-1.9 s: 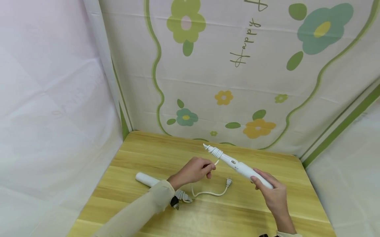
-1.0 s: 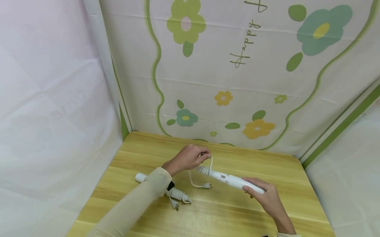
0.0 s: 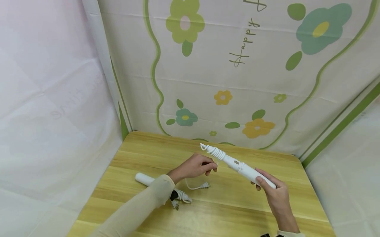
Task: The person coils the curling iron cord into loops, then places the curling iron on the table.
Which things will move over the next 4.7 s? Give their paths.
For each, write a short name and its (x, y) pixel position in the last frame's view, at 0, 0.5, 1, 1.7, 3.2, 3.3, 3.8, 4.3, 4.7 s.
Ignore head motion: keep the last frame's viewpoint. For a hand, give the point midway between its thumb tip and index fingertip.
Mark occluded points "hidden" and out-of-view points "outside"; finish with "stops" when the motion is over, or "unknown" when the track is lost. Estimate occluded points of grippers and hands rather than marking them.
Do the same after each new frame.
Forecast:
white curling iron with cord: (240, 167) (238, 166) (234, 168) (229, 185) (237, 163) (237, 163) (228, 184) (231, 175) (231, 166)
left hand: (217, 171) (216, 172) (212, 165) (213, 166) (213, 166) (212, 165) (210, 165) (208, 170) (215, 173)
right hand: (258, 176) (255, 175) (249, 176) (251, 188) (252, 172) (250, 172) (246, 186) (252, 180) (251, 173)

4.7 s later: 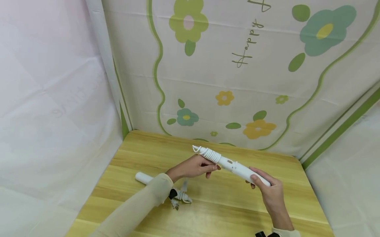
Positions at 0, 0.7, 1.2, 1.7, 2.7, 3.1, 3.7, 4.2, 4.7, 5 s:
white curling iron with cord: (233, 167) (233, 167) (228, 184) (226, 191) (230, 168) (224, 174) (220, 181) (219, 194) (219, 197) (220, 191)
left hand: (216, 174) (211, 171) (212, 175) (215, 182) (214, 176) (212, 178) (209, 178) (211, 186) (215, 187) (217, 178)
right hand: (253, 174) (249, 175) (246, 187) (249, 190) (246, 177) (236, 183) (231, 190) (235, 199) (238, 200) (237, 197)

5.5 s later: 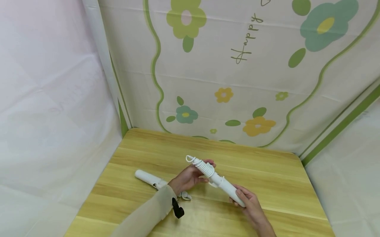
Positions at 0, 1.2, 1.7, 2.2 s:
white curling iron with cord: (218, 180) (225, 173) (228, 176) (225, 178)
left hand: (211, 167) (217, 164) (222, 168) (219, 173)

